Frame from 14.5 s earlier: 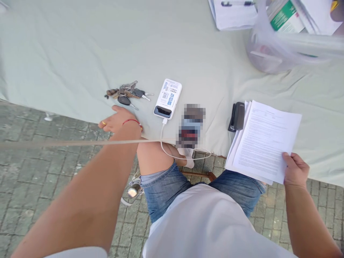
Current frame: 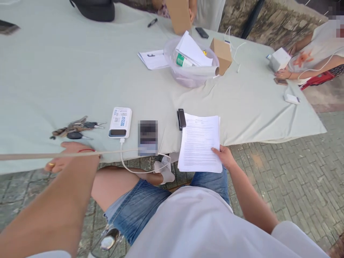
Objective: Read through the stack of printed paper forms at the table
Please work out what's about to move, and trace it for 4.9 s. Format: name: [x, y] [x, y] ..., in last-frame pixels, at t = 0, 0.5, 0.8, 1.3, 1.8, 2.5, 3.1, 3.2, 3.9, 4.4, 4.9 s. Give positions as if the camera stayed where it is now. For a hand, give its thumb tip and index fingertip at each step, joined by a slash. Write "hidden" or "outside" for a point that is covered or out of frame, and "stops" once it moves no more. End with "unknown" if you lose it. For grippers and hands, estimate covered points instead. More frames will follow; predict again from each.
stack of printed paper forms: [200, 143] [205, 159] [196, 157] [201, 157] [197, 160] [202, 155] [206, 155] [200, 158] [201, 156] [208, 154] [198, 157]
right hand: [211, 148]/[210, 146] [219, 164]/[215, 160] [208, 161]/[206, 157] [214, 163]/[212, 157] [212, 161]/[212, 158] [220, 157]/[218, 154] [222, 161]/[220, 157] [218, 161]/[217, 158] [221, 159]/[220, 159] [235, 155]/[234, 155] [214, 162]/[213, 159]

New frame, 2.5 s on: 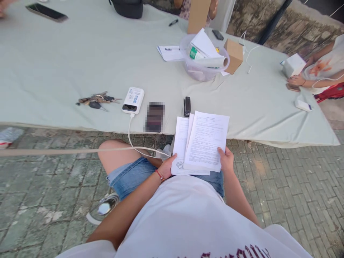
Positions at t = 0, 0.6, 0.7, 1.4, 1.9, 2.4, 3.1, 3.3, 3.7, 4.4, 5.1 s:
right hand: [218, 148]/[217, 146] [220, 150]/[218, 147] [216, 150]/[215, 149] [219, 149]/[218, 149] [233, 147]/[233, 147] [212, 152]/[211, 149] [214, 150]/[213, 148] [213, 150]/[214, 147] [213, 149]/[211, 147] stops

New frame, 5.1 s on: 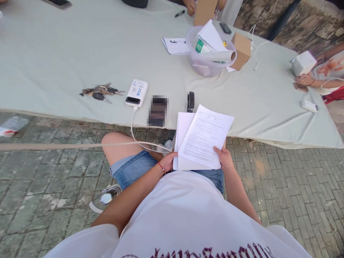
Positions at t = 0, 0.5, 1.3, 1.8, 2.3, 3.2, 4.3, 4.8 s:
stack of printed paper forms: [203, 138] [203, 138] [204, 139] [200, 140] [204, 140] [209, 141] [215, 139] [203, 139]
right hand: [214, 147]/[213, 144] [217, 145]/[217, 143] [217, 147]/[216, 145] [211, 148]/[211, 145] [218, 148]/[218, 146] [219, 150]/[217, 149] [230, 146]/[229, 145] [219, 144]/[217, 142]

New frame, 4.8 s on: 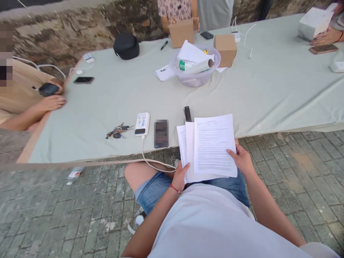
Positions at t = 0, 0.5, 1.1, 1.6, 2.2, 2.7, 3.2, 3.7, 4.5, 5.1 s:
stack of printed paper forms: [210, 148] [210, 155] [207, 155] [235, 116] [227, 127] [230, 126] [207, 125] [206, 151] stops
left hand: [190, 162]/[189, 156] [196, 169]/[195, 162] [196, 153]/[195, 149] [205, 136]/[205, 131] [198, 131]/[197, 120] [198, 132]/[198, 124] [197, 141]/[200, 141] [191, 147]/[195, 147] [195, 147]/[194, 145] [191, 147]/[195, 148]
right hand: [228, 149]/[228, 146] [226, 153]/[226, 153] [217, 147]/[216, 143] [226, 132]/[230, 121] [223, 128]/[221, 121] [218, 127]/[217, 125] [221, 131]/[221, 129] [225, 152]/[223, 155] [223, 147]/[222, 151] [222, 145]/[221, 149]

